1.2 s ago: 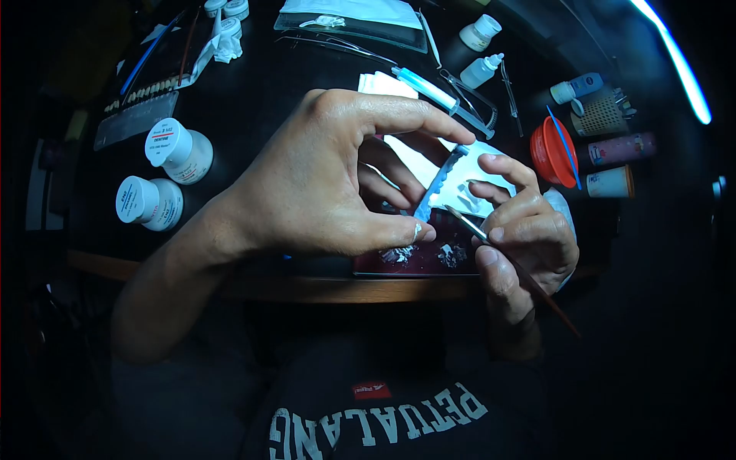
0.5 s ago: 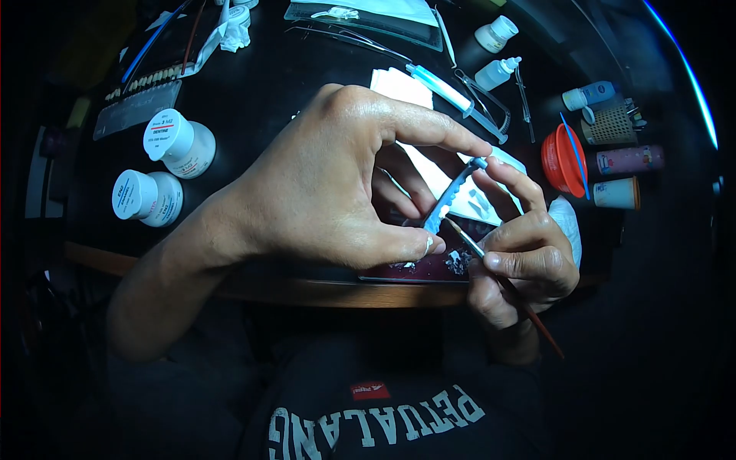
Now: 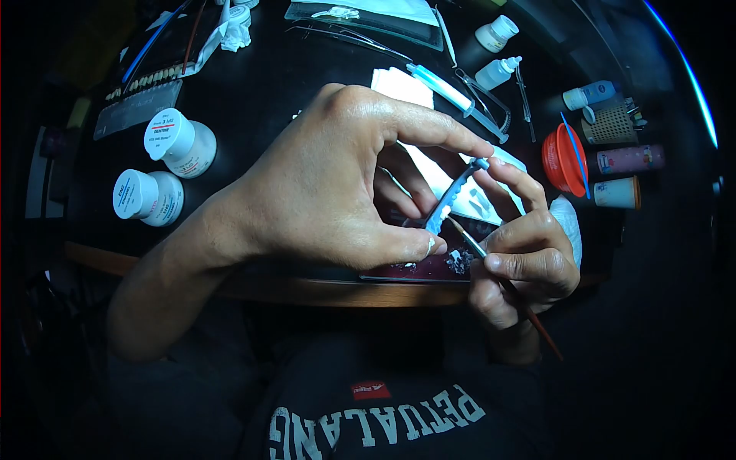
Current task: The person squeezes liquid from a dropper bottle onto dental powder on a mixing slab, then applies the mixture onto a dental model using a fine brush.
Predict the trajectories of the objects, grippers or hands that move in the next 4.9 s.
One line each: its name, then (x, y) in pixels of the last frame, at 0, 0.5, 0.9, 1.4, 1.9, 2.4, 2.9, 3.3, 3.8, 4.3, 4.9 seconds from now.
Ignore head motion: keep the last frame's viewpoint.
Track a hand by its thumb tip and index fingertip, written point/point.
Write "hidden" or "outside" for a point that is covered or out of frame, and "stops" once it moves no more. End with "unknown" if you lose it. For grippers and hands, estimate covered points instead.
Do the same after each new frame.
right hand: (455, 298)/(487, 259) (464, 304)/(486, 267) (463, 302)/(484, 268) (467, 306)/(483, 271) (467, 301)/(485, 270) (468, 304)/(484, 269) (466, 302)/(484, 271) (465, 301)/(483, 270) (464, 303)/(481, 272) (466, 303)/(481, 272) (467, 287)/(483, 271)

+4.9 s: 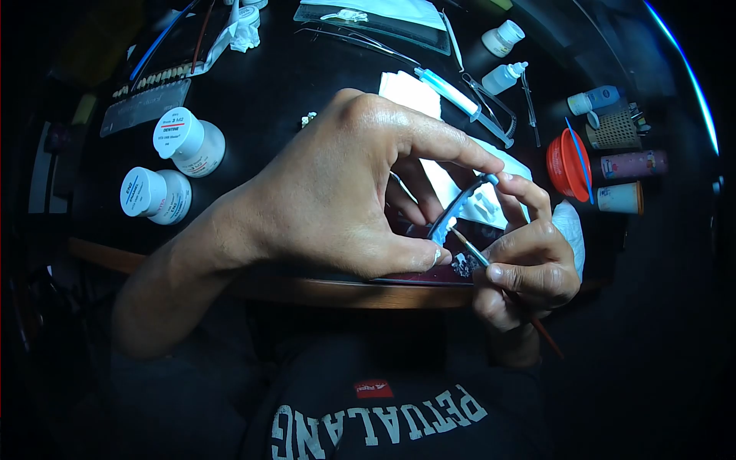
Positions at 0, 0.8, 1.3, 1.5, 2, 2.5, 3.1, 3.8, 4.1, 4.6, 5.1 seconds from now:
blue curved dental arch model: (458, 205) (459, 205) (459, 205) (459, 205) (459, 205) (462, 207) (461, 207) (481, 205) (465, 200) (455, 201) (455, 202)
fine brush with red-brown handle: (508, 291) (511, 291) (511, 291) (511, 292) (514, 287) (513, 288) (514, 289) (535, 292) (535, 287) (519, 283) (517, 285)
left hand: (434, 243)/(491, 168) (432, 243)/(489, 169) (431, 244)/(488, 170) (431, 244)/(488, 171) (433, 243)/(493, 170) (429, 242)/(494, 174) (429, 241)/(493, 174) (446, 254)/(501, 154) (433, 244)/(488, 162) (423, 244)/(484, 167) (425, 246)/(488, 170)
right hand: (472, 289)/(488, 274) (474, 291)/(491, 276) (473, 290)/(491, 274) (475, 292)/(492, 274) (478, 290)/(496, 268) (483, 274)/(500, 272) (483, 280)/(503, 272) (502, 269)/(521, 264) (497, 261)/(515, 258) (481, 258)/(494, 255) (479, 265)/(494, 260)

